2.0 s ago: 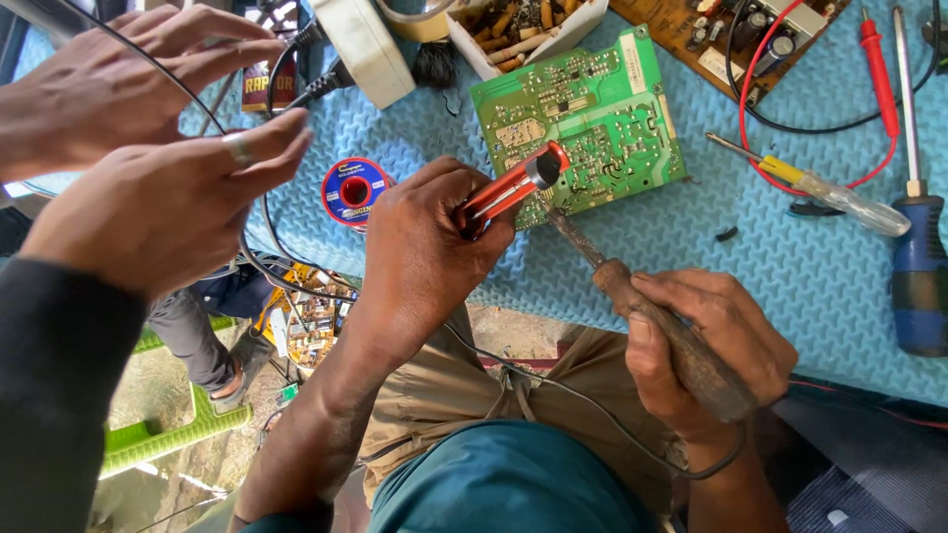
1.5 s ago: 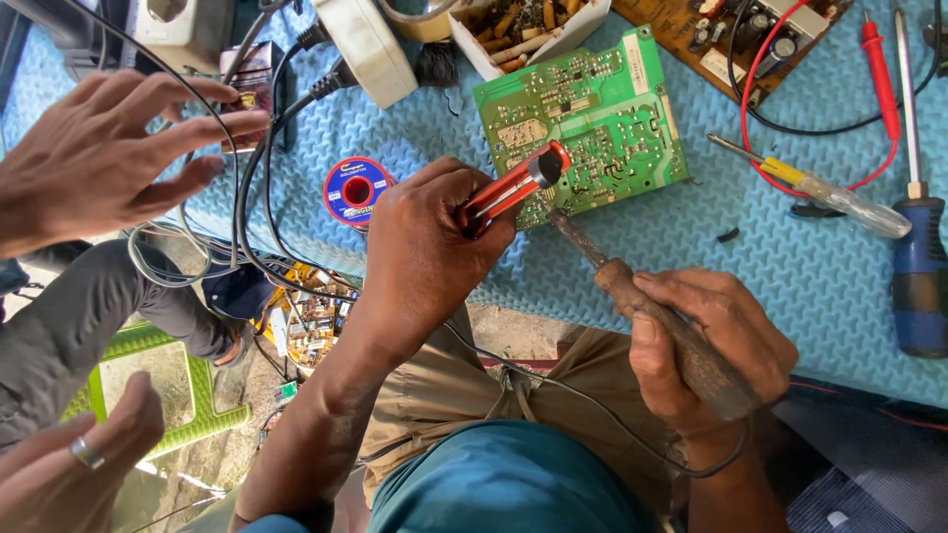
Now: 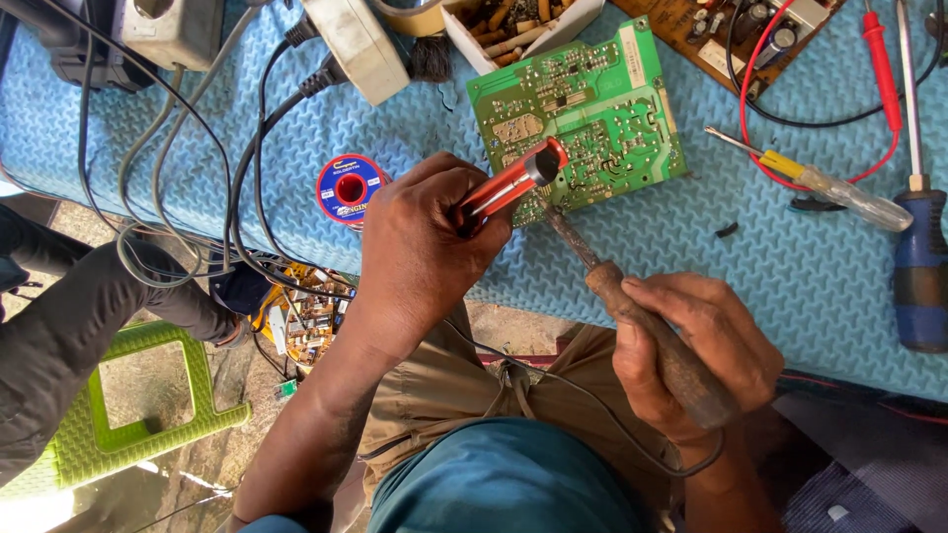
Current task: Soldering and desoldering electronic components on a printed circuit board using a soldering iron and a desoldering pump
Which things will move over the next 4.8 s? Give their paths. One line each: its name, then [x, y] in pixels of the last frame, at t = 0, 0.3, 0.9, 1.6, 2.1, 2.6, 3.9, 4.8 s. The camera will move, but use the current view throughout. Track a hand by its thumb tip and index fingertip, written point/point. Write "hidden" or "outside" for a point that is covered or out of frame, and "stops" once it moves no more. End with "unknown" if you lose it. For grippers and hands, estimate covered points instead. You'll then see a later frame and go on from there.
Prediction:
wooden-handled soldering iron: [640, 315] [615, 326] [626, 321] [596, 330] [597, 331] [602, 328] [622, 314] [625, 314]
left hand: [494, 208]/[485, 215] [499, 209]/[482, 216] [498, 210]/[483, 216] [497, 205]/[482, 214] [505, 199]/[475, 221] [501, 198]/[471, 217] [488, 211]/[494, 204] [502, 200]/[499, 193]
right hand: [632, 315]/[636, 287] [596, 335]/[608, 301] [623, 321]/[630, 296] [577, 336]/[603, 308] [585, 333]/[608, 305] [591, 333]/[614, 308] [615, 314]/[627, 292] [617, 314]/[630, 289]

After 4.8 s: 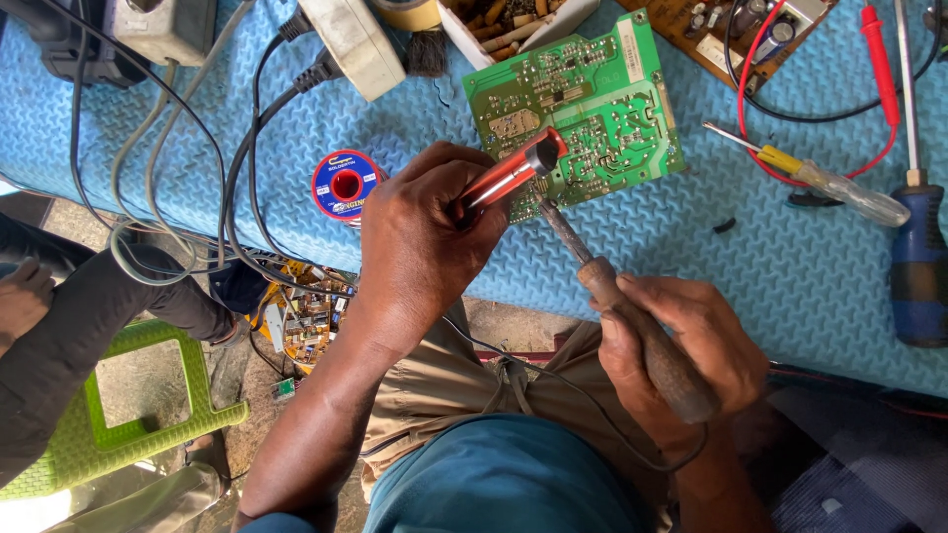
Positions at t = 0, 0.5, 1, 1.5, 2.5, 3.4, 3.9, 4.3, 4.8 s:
red and black desoldering pump: [496, 182] [489, 193] [367, 208] [106, 241] [81, 259] [306, 373] [344, 285] [377, 143] [395, 103]
solder wire spool: [347, 185] [347, 185] [345, 178] [177, 220] [24, 132] stops
left hand: [501, 197]/[498, 189] [520, 192]/[491, 177] [402, 222]/[360, 170] [190, 203]/[168, 244] outside/[11, 187] [231, 416]/[384, 398] [348, 302]/[375, 278] [439, 188]/[393, 44] [422, 151]/[437, 96]

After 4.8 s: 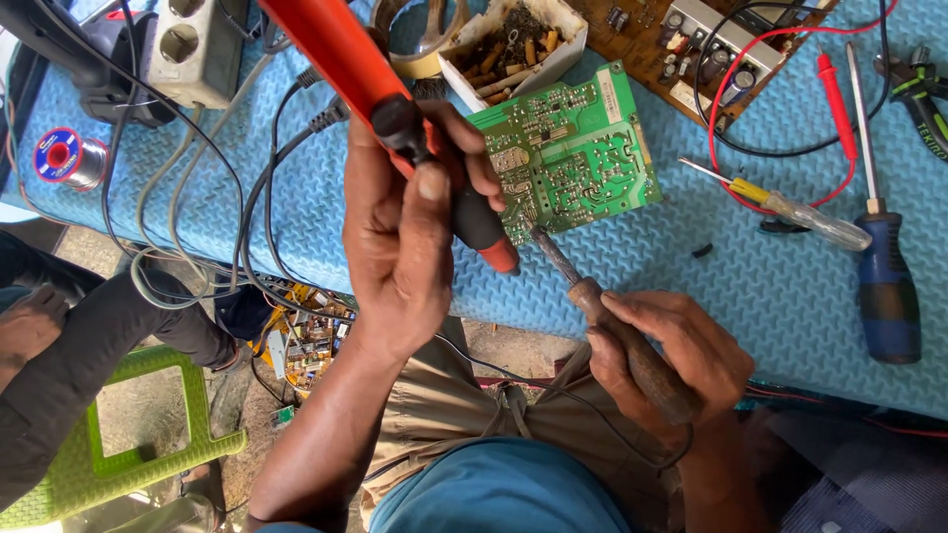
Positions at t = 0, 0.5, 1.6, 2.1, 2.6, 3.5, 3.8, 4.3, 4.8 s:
wooden-handled soldering iron: [609, 323] [612, 324] [613, 322] [614, 322] [645, 339] [630, 326] [616, 324] [600, 331] [596, 331]
red and black desoldering pump: [407, 133] [416, 119] [452, 165] [463, 179] [327, 248] [312, 303] [324, 305] [394, 280] [376, 328]
left hand: [430, 172]/[443, 128] [433, 168]/[440, 103] [490, 214]/[465, 103] [500, 226]/[488, 121] [385, 280]/[357, 181] [319, 347]/[347, 282] [327, 346]/[361, 287] [395, 304]/[431, 284] [350, 348]/[428, 363]
right hand: [599, 327]/[612, 304] [603, 324]/[612, 301] [603, 327]/[615, 304] [605, 329]/[615, 302] [646, 349]/[654, 319] [630, 325]/[640, 305] [613, 327]/[624, 307] [587, 339]/[599, 315] [575, 340]/[593, 312]

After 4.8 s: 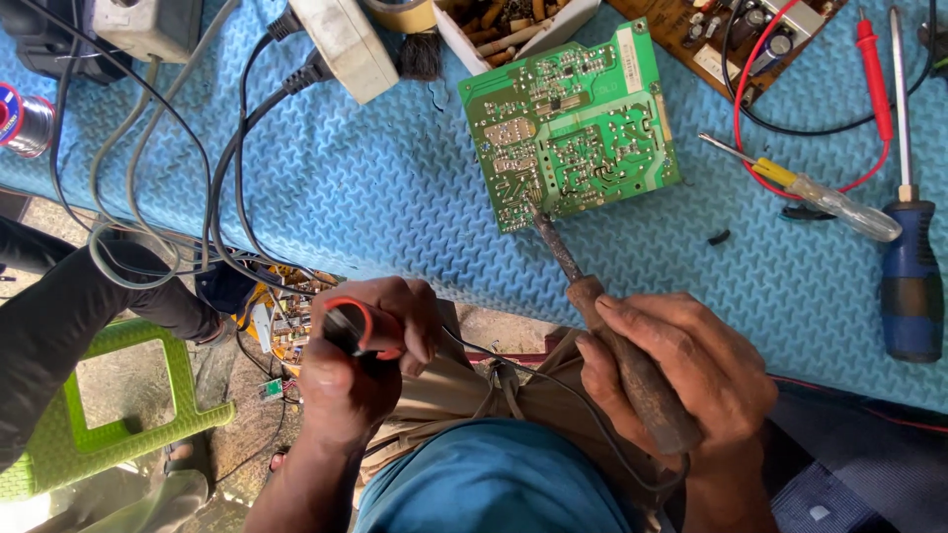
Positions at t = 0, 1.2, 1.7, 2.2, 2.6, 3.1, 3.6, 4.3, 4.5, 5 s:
wooden-handled soldering iron: [609, 327] [636, 329] [643, 334] [688, 385] [636, 326] [737, 302] [838, 257] [701, 171] [692, 146] outside
red and black desoldering pump: [363, 329] [398, 205] [443, 234] [221, 281] [324, 271] [370, 229] [718, 151] stops
green and tan circuit board: [572, 127] [572, 127] [572, 127] [572, 127] [572, 127] [572, 127] [572, 127] [573, 125] [594, 115] [681, 213]
left hand: [331, 360]/[422, 363] [459, 235]/[374, 98] [499, 259]/[461, 139] [228, 321]/[234, 246] [305, 308]/[372, 251] [364, 258]/[374, 155] [589, 262]/[543, 144] [480, 179]/[476, 128] [504, 172]/[506, 100] [557, 251]/[660, 214]
right hand: [584, 336]/[606, 306] [595, 338]/[617, 306] [603, 342]/[625, 310] [665, 398]/[695, 352] [633, 333]/[650, 309] [713, 360]/[756, 308] [731, 267]/[812, 253] [615, 231]/[650, 192] [590, 216]/[635, 167] [694, 247]/[888, 190]

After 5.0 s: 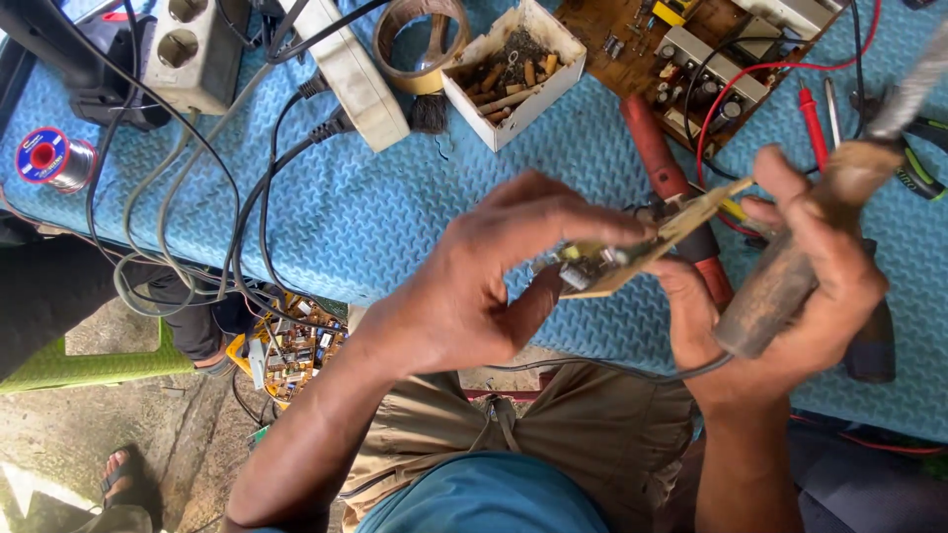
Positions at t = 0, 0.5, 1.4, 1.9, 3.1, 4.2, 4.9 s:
wooden-handled soldering iron: [838, 200] [773, 335] [705, 315] [591, 132] [525, 74] stops
green and tan circuit board: [652, 240] [643, 314] [622, 287] [613, 297] stops
small black electronic component: hidden hidden [485, 205] [414, 250] [492, 246] [534, 208] [546, 198]
left hand: [548, 270]/[628, 235] [517, 268]/[528, 233] [490, 215]/[501, 195] [397, 255]/[426, 219] [484, 265]/[478, 241] [516, 219]/[520, 187] [527, 209]/[534, 177]
right hand: [661, 266]/[800, 217] [679, 374]/[719, 362] [671, 373]/[667, 341] [560, 211]/[555, 120] [606, 188]/[550, 116] [547, 223]/[555, 214] [554, 210]/[569, 211]

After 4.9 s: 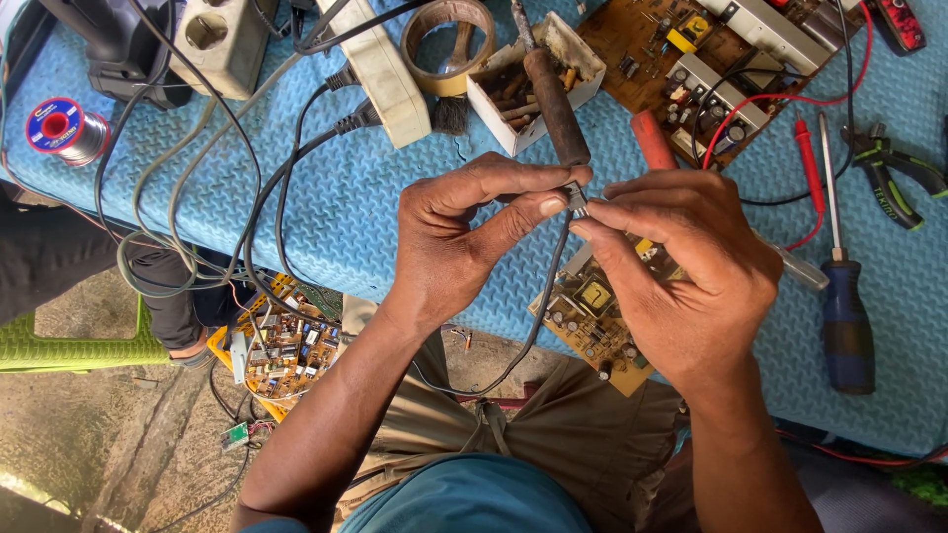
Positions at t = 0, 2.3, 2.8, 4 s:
small black electronic component: [575, 200] hidden [659, 277] outside
red multimeter probe: [810, 164] [810, 164] [811, 149] [908, 0]
left hand: [558, 208]/[567, 179] outside [644, 294]/[659, 270] [786, 15]/outside
right hand: [579, 212]/[595, 213] [841, 485]/[838, 465] [802, 189]/[814, 171] [863, 36]/[858, 6]

